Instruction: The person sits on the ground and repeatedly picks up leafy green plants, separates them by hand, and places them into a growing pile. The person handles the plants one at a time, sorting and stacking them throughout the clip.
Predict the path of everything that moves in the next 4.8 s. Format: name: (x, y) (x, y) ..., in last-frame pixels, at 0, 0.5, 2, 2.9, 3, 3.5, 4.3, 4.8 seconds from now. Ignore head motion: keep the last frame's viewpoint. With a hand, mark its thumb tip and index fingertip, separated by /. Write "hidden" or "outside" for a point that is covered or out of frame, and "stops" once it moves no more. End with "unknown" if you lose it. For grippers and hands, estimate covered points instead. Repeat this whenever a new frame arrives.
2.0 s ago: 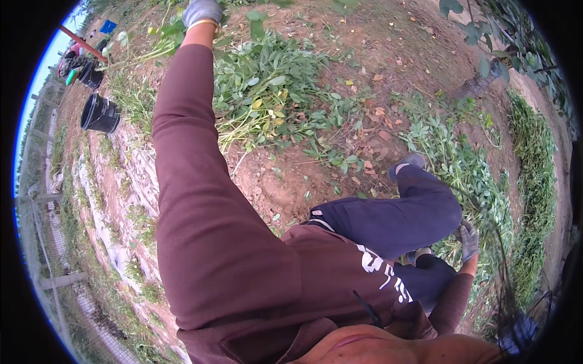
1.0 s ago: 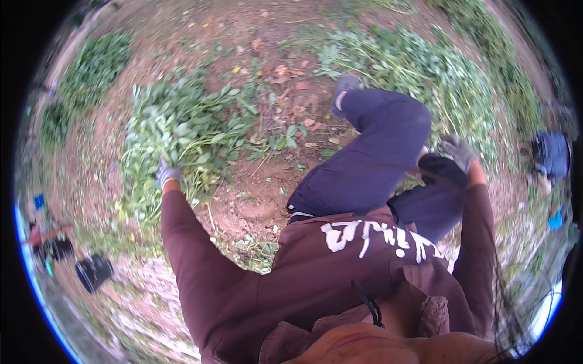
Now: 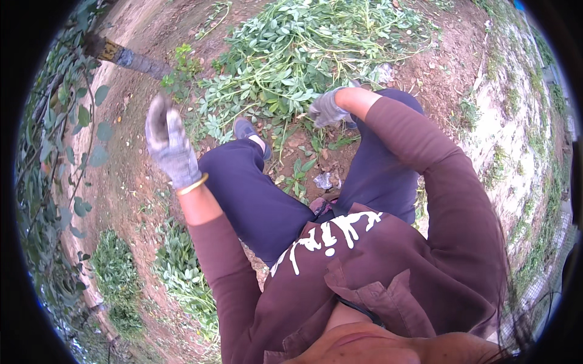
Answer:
bunch of leafy green plants: hidden hidden (290, 7) (217, 45) (214, 51) (215, 47) (232, 42) (241, 47)
left hand: (171, 109)/(162, 98) (288, 70)/(286, 56) (303, 77)/(301, 54) (210, 37)/(215, 37) (204, 42)/(209, 43) (205, 41)/(212, 39) (229, 38)/(236, 36) (233, 46)/(243, 49)
right hand: (326, 124)/(325, 117) (326, 51)/(327, 48) (295, 12)/(293, 18) (278, 22)/(273, 15) (287, 22)/(285, 16) (369, 31)/(375, 25) (305, 13)/(302, 12) (276, 80)/(272, 78)

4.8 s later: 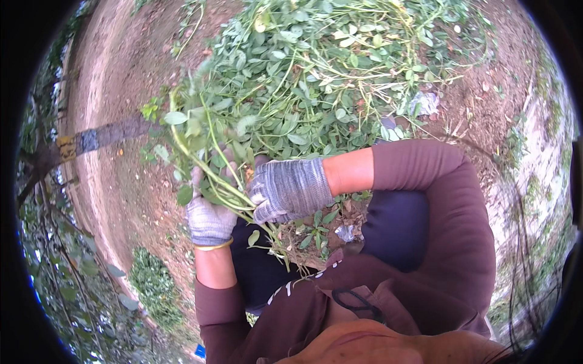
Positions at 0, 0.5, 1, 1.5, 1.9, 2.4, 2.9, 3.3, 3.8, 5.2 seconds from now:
bunch of leafy green plants: (208, 164) (185, 186) (172, 186) (187, 184) (193, 184) (206, 184) (211, 187) (203, 172) (187, 181) (171, 189)
left hand: (195, 169)/(213, 150) (150, 181)/(181, 157) (151, 188)/(162, 185) (178, 181)/(184, 183) (185, 177)/(194, 177) (196, 179)/(214, 167) (208, 180)/(218, 156) (220, 181)/(229, 167) (194, 176)/(198, 157) (155, 188)/(164, 192)
right hand: (272, 216)/(267, 214) (292, 240)/(289, 235) (298, 104)/(287, 88) (365, 75)/(369, 70) (319, 106)/(318, 102) (292, 76)/(286, 79) (261, 130)/(259, 125) (254, 189)/(249, 179) (290, 128)/(284, 120) (316, 27)/(325, 39)

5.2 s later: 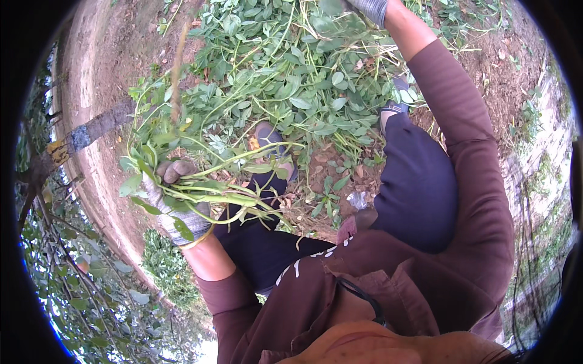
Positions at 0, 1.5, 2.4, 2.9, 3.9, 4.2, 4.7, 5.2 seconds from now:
bunch of leafy green plants: (164, 173) (162, 162) (170, 158) (194, 146) (212, 130) (163, 152) (192, 155) (335, 102)
left hand: (145, 176)/(157, 178) (135, 176)/(142, 167) (151, 167)/(158, 154) (174, 150)/(185, 132) (190, 168)/(208, 156) (138, 180)/(148, 169) (190, 187)/(198, 167) (381, 224)/(377, 196)
right hand: outside (417, 60)/(415, 49) outside outside (305, 55)/(300, 48) (306, 140)/(295, 126) (350, 39)/(333, 47) (321, 197)/(309, 166)

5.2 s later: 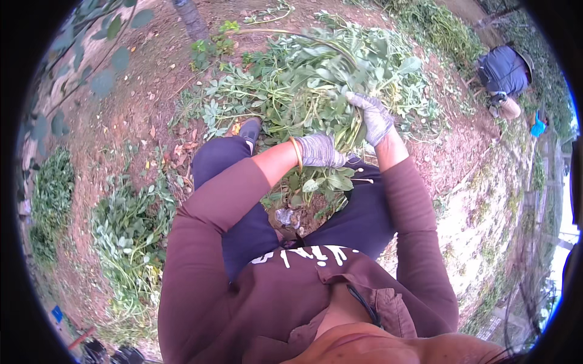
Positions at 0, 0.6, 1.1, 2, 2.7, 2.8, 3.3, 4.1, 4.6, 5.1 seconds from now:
bunch of leafy green plants: (344, 100) (332, 71) (273, 81) (84, 235) (120, 239) (121, 230) stops
bunch of long leafy green stems: hidden hidden hidden hidden hidden hidden hidden hidden (288, 148) (335, 93)
left hand: (343, 165)/(341, 155) (323, 119)/(276, 88) (282, 76)/(270, 77) (80, 266)/(71, 254) (124, 268)/(101, 270) (119, 264)/(102, 279) (171, 104)/(167, 89) (269, 85)/(267, 71) (272, 84)/(272, 70) (285, 84)/(280, 73)
right hand: (349, 96)/(344, 92) (318, 106)/(319, 99) (291, 132)/(286, 103) (346, 110)/(343, 101) (371, 136)/(370, 127) (363, 144)/(362, 134) (360, 149)/(359, 143) (274, 162)/(271, 157) (279, 162)/(276, 156) (363, 71)/(355, 77)

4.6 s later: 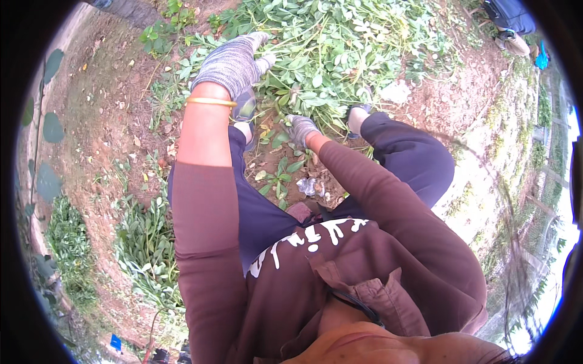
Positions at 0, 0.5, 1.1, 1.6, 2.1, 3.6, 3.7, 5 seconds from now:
bunch of long leafy green stems: (293, 114) (356, 58) outside (214, 18) (256, 19) (261, 19) (259, 20) (218, 15)
left hand: (263, 59)/(255, 39) (279, 53)/(267, 38) (332, 6)/(336, 10) outside outside outside outside (203, 5)/(214, 3)
right hand: (288, 132)/(282, 125) (393, 28)/(380, 34) outside (333, 4)/(330, 6) (314, 39)/(304, 28) (328, 50)/(326, 45) (325, 34)/(326, 25) (263, 16)/(254, 23)

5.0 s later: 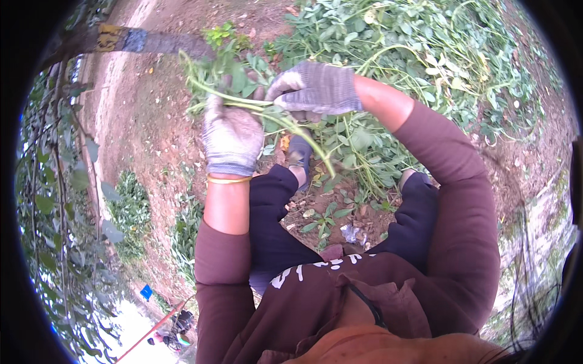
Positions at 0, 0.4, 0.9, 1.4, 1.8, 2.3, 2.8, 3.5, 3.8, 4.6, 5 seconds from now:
bunch of long leafy green stems: (232, 96) (226, 110) (231, 106) (242, 105) (209, 111) (206, 120) (198, 122) (216, 123) (222, 122) (231, 126) (222, 113)
left hand: (211, 90)/(227, 77) (210, 95)/(216, 81) (215, 96)/(226, 79) (228, 89)/(243, 72) (186, 99)/(194, 90) (176, 105)/(184, 96) (168, 110)/(179, 93) (176, 97)/(191, 85) (186, 97)/(194, 87) (200, 95)/(211, 85) (191, 97)/(207, 89)
right hand: (274, 106)/(271, 105) (349, 37)/(346, 29) (378, 46)/(381, 45) (254, 65)/(257, 62) (256, 138)/(242, 106) (293, 120)/(274, 99) (291, 143)/(282, 134) (320, 70)/(321, 68) (380, 69)/(374, 62) (286, 63)/(288, 54) (276, 130)/(259, 123)

